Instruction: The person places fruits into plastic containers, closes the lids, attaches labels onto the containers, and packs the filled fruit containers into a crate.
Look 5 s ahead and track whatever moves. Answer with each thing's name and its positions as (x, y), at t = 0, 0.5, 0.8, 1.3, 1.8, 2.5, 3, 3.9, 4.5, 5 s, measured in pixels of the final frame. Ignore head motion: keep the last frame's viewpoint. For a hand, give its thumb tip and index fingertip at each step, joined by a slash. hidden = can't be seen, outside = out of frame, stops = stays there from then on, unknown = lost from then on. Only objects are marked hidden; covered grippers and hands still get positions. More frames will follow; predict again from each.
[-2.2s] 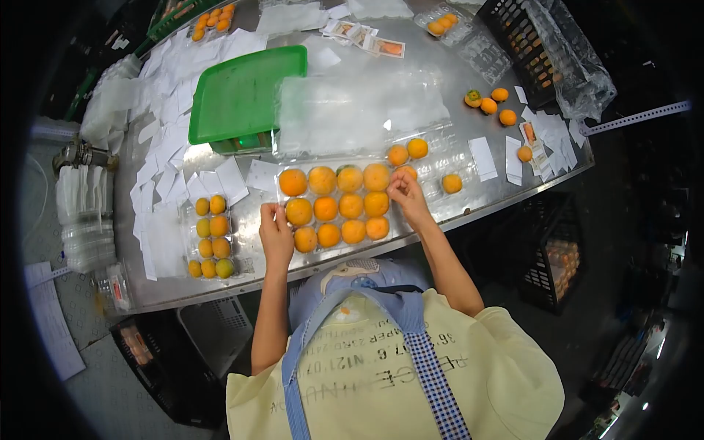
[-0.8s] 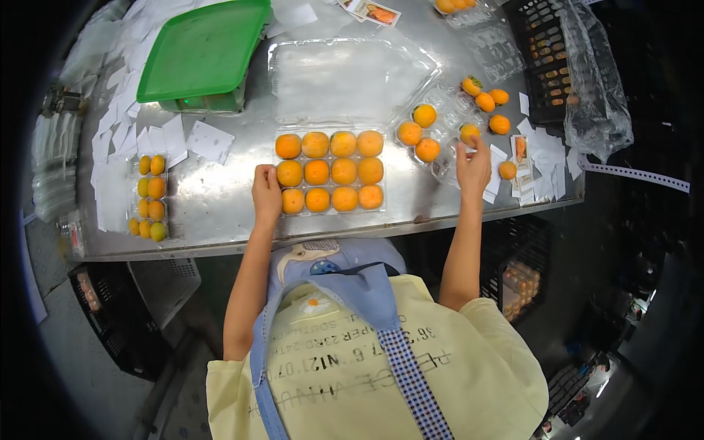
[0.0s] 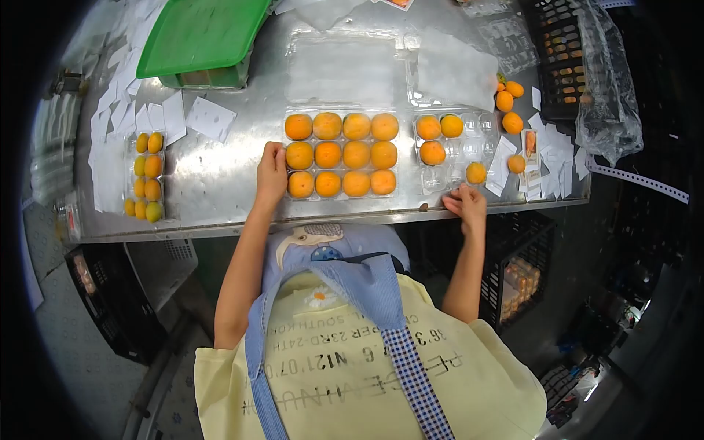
clear clamshell container full of twelve orange fruits: (341, 154) (346, 155) (346, 155) (331, 163) (330, 163) (325, 161) (326, 161) (324, 137) (332, 137) (330, 139)
left hand: (281, 149)/(282, 150) (288, 150)/(287, 152) (287, 150)/(287, 151) (273, 155)/(273, 153) (273, 154)/(274, 154) (263, 182)/(272, 185) (294, 207)/(279, 193) (294, 170)/(277, 162) (303, 179)/(289, 166) (301, 183)/(286, 167)
right hand: (463, 184)/(461, 189) (366, 133)/(363, 118) (368, 137)/(365, 117) (358, 108)/(357, 85) (371, 39)/(372, 35) (347, 214)/(342, 205) (338, 214)/(334, 209) (349, 182)/(351, 175) (361, 182)/(352, 187) (314, 189)/(303, 169)

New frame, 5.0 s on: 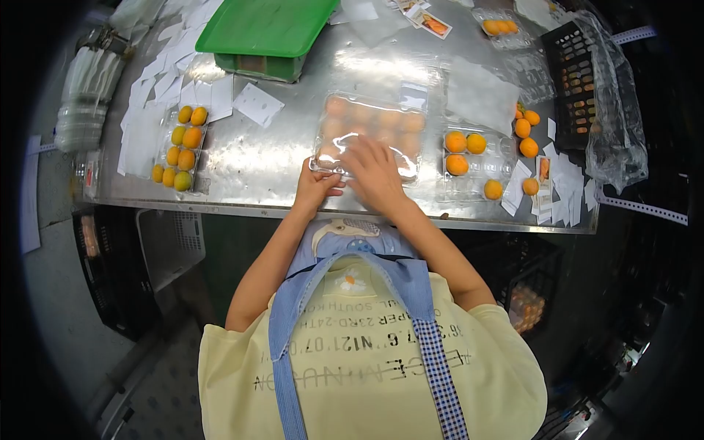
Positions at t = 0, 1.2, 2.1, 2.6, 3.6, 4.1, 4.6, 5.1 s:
clear clamshell container full of twelve orange fruits: (371, 137) (360, 147) (367, 147) (366, 147) (371, 146) (375, 148) (377, 144) (376, 141)
right hand: (352, 179)/(346, 157) (375, 55)/(369, 45) (393, 46)/(386, 31) (394, 48)/(385, 31) (366, 189)/(353, 170) (395, 202)/(386, 201) (397, 182)/(393, 185) (404, 183)/(399, 190)

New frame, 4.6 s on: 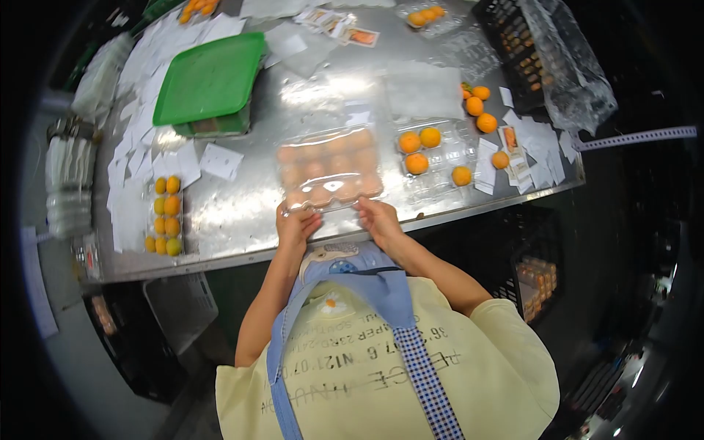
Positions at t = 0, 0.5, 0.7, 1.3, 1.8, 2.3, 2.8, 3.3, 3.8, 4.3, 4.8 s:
sticker label with orange fruit picture: (509, 139) (509, 139) (509, 139) (509, 139) (509, 139) (509, 139) (510, 138) (509, 143) (532, 133) (355, 200) (336, 192)
white label backing paper: hidden hidden hidden hidden hidden hidden hidden hidden hidden (354, 178) (329, 171)
left hand: (311, 211)/(294, 199) (297, 208)/(284, 202) (278, 185)/(277, 186) (279, 199)/(280, 203) (278, 199)/(279, 207) (279, 201)/(281, 205) (278, 201)/(281, 204) (278, 202)/(281, 203) (269, 196)/(258, 184) (368, 196)/(359, 180) (328, 175)/(340, 180)
right hand: (362, 198)/(360, 202) (366, 198)/(364, 205) (383, 172)/(384, 172) (372, 188)/(377, 191) (373, 185)/(373, 188) (372, 184)/(375, 185) (514, 139)/(528, 144) (517, 154)/(525, 157) (546, 145)/(550, 143) (360, 174)/(357, 148) (343, 182)/(340, 167)

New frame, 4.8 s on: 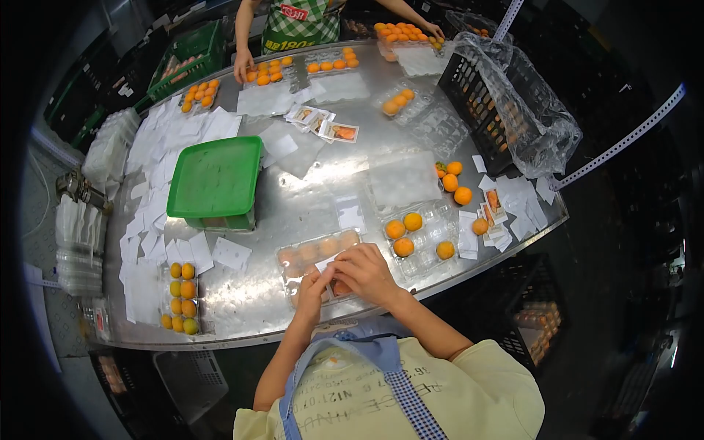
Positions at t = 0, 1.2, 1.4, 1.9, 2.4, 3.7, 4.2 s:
sticker label with orange fruit picture: (336, 283) (344, 294) (339, 291) (337, 284) (352, 263) (317, 269) (317, 269)
white label backing paper: (328, 266) (336, 272) (336, 277) (339, 273) (258, 288) (257, 298) (257, 298)
left hand: (328, 270)/(338, 272) (322, 273)/(332, 285) (324, 274)/(333, 279) (320, 272)/(334, 277) (232, 283)/(235, 286) (301, 276)/(297, 281) (301, 276)/(287, 274)
right hand: (340, 276)/(336, 264) (341, 283)/(337, 272) (340, 284)/(338, 276) (343, 285)/(340, 283) (367, 257)/(372, 255) (337, 259)/(343, 259) (340, 256)/(348, 246)

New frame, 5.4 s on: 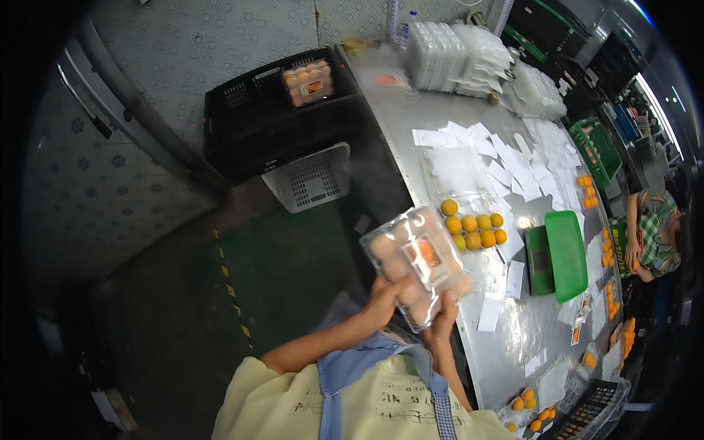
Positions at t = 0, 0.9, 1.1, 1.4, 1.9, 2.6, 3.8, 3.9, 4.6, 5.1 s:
clear clamshell container full of twelve orange fruits: (417, 266) (233, 138) (236, 88) (292, 68) (310, 84) (310, 81) (315, 88) (315, 88) (315, 88) hidden
sticker label with orange fruit picture: (425, 256) (241, 124) (249, 80) (295, 64) (315, 78) (316, 76) (353, 101) (353, 101) hidden hidden
left hand: (409, 280)/(406, 263) (234, 136)/(219, 134) (241, 91)/(227, 84) (287, 74)/(282, 62) (309, 84)/(313, 71) (311, 83)/(312, 67) (395, 267)/(393, 269) (396, 293)/(393, 293) (477, 375)/(473, 377) (504, 381)/(503, 381)
right hand: (451, 294)/(446, 281) (387, 163)/(394, 144) (388, 158)/(394, 140) (390, 154)/(396, 141) (389, 153)/(400, 144) (390, 152)/(400, 144) (405, 266)/(402, 266) (407, 292)/(403, 293) (489, 375)/(482, 373) (515, 418)/(515, 416)

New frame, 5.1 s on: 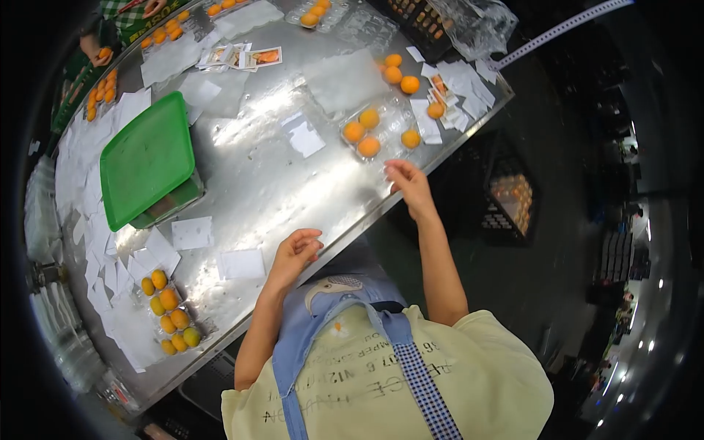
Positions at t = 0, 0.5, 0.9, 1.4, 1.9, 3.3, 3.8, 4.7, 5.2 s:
clear clamshell container with four orange fruits: (383, 130) (378, 142) (345, 177) (336, 181) stops
round yellow-orange fruit: (368, 118) (356, 125) (321, 163) (319, 162) (342, 173) (331, 190) (328, 181) (336, 153) (337, 154)
left hand: (320, 242)/(321, 233) (362, 173)/(353, 173) (319, 220)/(312, 216) (310, 211)/(290, 202) (355, 190)/(330, 164) (319, 196)/(320, 171) (344, 190)/(305, 173) (311, 206)/(296, 196) (310, 205)/(300, 196)
right hand: (388, 171)/(385, 165) (407, 119)/(406, 115) (380, 149)/(377, 137) (325, 173)/(311, 152) (334, 173)/(335, 166) (334, 166)/(329, 173) (337, 179)/(325, 166) (344, 158)/(334, 144) (347, 161)/(332, 143)

